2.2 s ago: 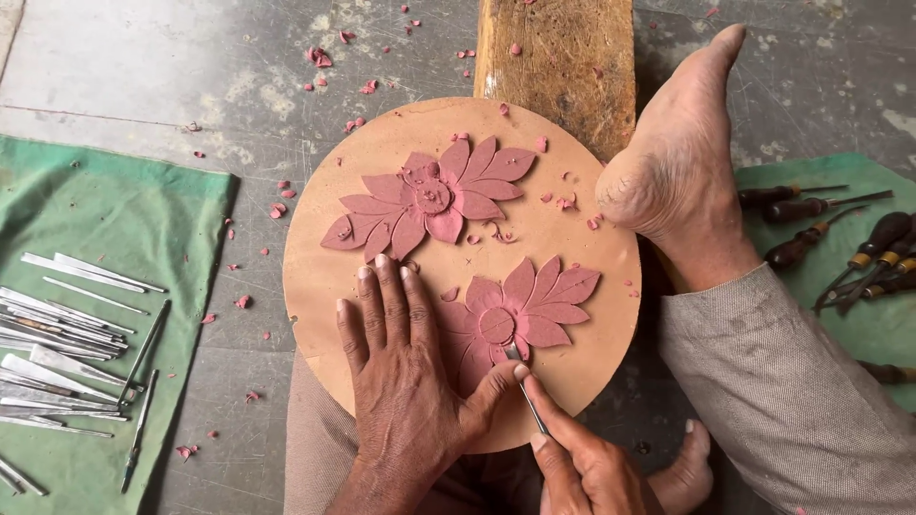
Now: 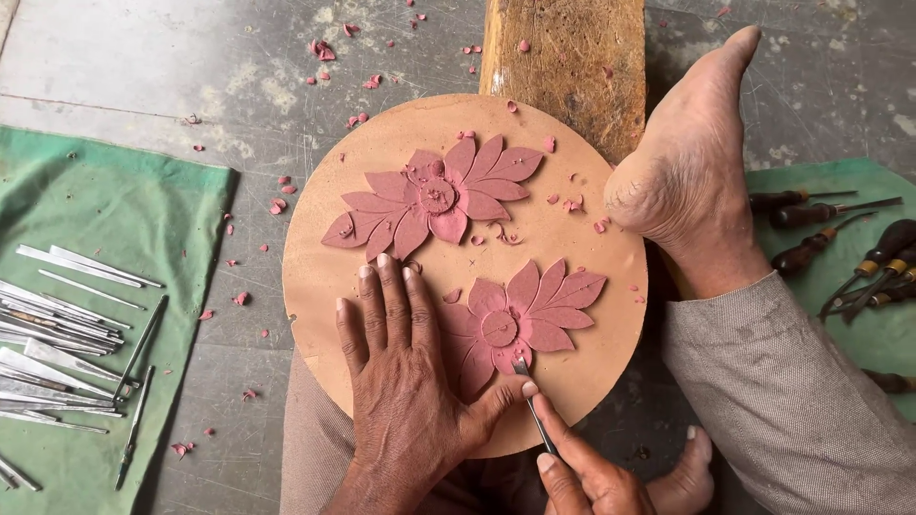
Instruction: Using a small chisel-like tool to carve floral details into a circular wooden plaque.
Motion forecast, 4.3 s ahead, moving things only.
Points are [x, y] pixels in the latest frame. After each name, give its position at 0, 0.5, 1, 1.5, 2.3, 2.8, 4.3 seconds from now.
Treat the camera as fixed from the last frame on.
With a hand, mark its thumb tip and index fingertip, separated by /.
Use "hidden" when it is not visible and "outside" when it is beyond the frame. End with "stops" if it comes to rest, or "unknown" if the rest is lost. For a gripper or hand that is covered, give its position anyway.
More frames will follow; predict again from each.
small thin steel chisel: hidden [538, 403] [549, 418] [541, 407] [540, 411] [543, 407] [550, 417]

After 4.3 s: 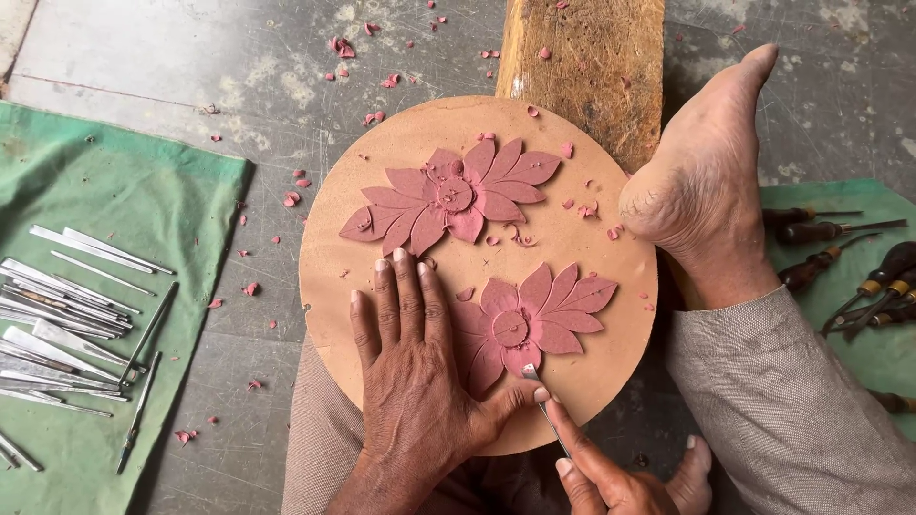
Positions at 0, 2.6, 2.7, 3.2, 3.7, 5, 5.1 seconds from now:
left hand: [545, 388]/[414, 269] [539, 378]/[416, 265] [532, 373]/[414, 266] [532, 369]/[417, 269] [548, 396]/[412, 265] [530, 366]/[414, 270] [532, 369]/[413, 269]
right hand: [552, 458]/[547, 403] [515, 496]/[514, 431] [542, 452]/[543, 401] [557, 463]/[551, 401] [557, 448]/[553, 393] [552, 458]/[543, 386] [553, 460]/[547, 393]

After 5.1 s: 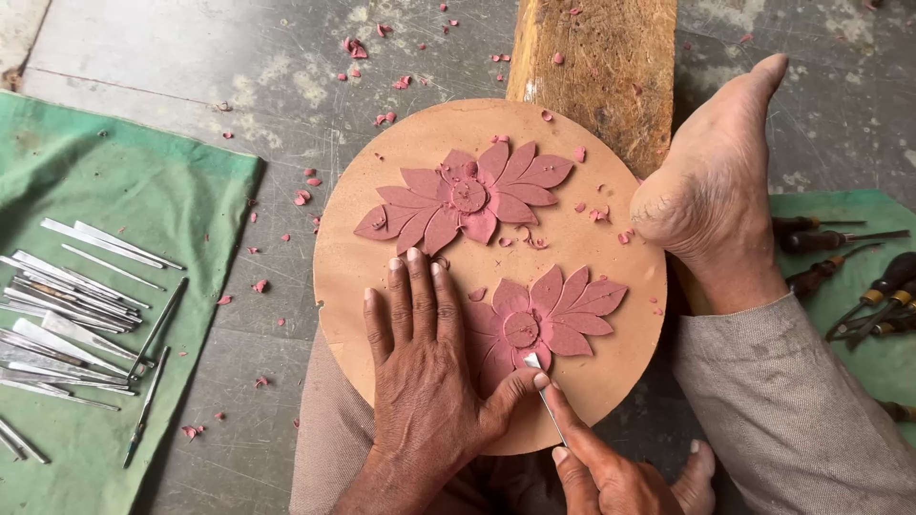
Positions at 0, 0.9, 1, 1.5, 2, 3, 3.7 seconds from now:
left hand: [543, 370]/[425, 268] [557, 401]/[426, 269] [556, 396]/[426, 270] [547, 378]/[426, 268] [547, 379]/[427, 268] [549, 383]/[427, 269] [541, 366]/[423, 260]
right hand: [559, 462]/[554, 395] [563, 467]/[566, 418] [560, 467]/[565, 420] [558, 462]/[553, 406] [563, 469]/[561, 412] [570, 462]/[552, 392] unknown

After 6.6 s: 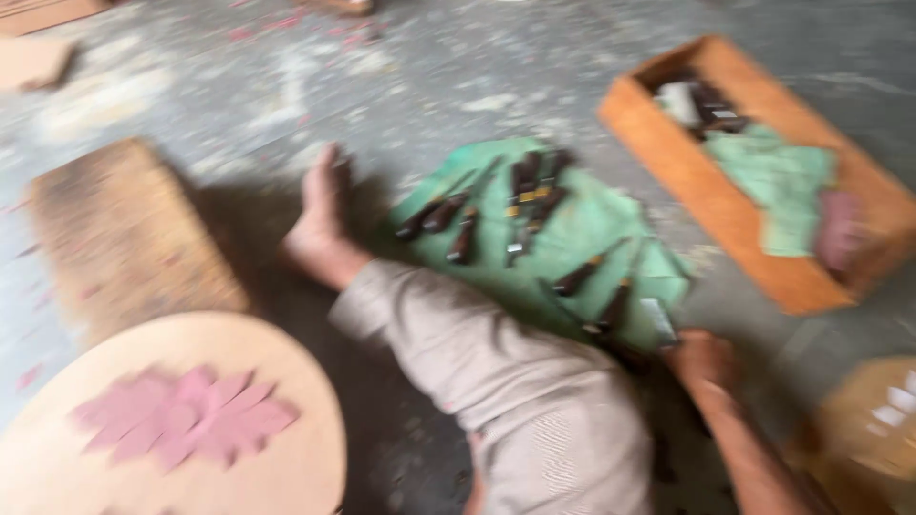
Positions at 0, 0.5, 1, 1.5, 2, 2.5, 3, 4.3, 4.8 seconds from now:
round wooden plaque with pink flowers: [165, 465] [165, 465] outside outside [257, 500] outside outside outside outside
wide-bladed steel gouge: [663, 326] hidden hidden hidden hidden [670, 322] [335, 495] outside outside
right hand: [662, 343]/[669, 348] [313, 178]/[386, 157] [345, 172]/[379, 176] [326, 166]/[365, 171] [326, 168]/[359, 171] [435, 196]/[429, 199] outside outside outside

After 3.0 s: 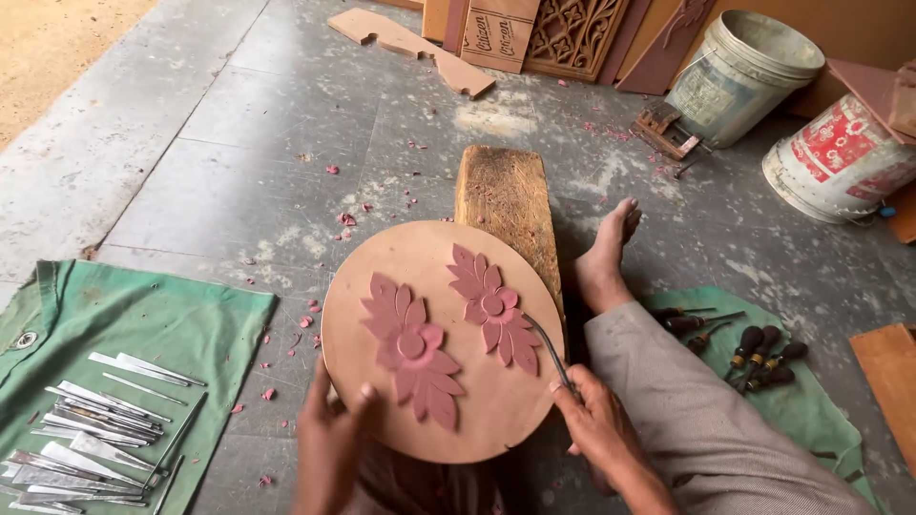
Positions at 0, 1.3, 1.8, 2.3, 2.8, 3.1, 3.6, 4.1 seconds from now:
round wooden plaque with pink flowers: [442, 342] [445, 308] [439, 304] stops
wide-bladed steel gouge: [554, 358] [519, 452] [494, 455] [491, 452] [481, 431] [486, 448] [480, 427] [486, 445]
left hand: [369, 386]/[329, 351] [490, 403]/[382, 313] [481, 397]/[381, 311] [482, 388]/[382, 311] [476, 376]/[378, 311] [482, 388]/[379, 310] [474, 372]/[378, 311] [479, 379]/[378, 309]
right hand: [553, 383]/[559, 396] [533, 498]/[524, 449] [509, 498]/[498, 454] [510, 492]/[493, 452] [499, 461]/[477, 421] [509, 486]/[490, 449] [503, 459]/[480, 423] [507, 482]/[484, 446]

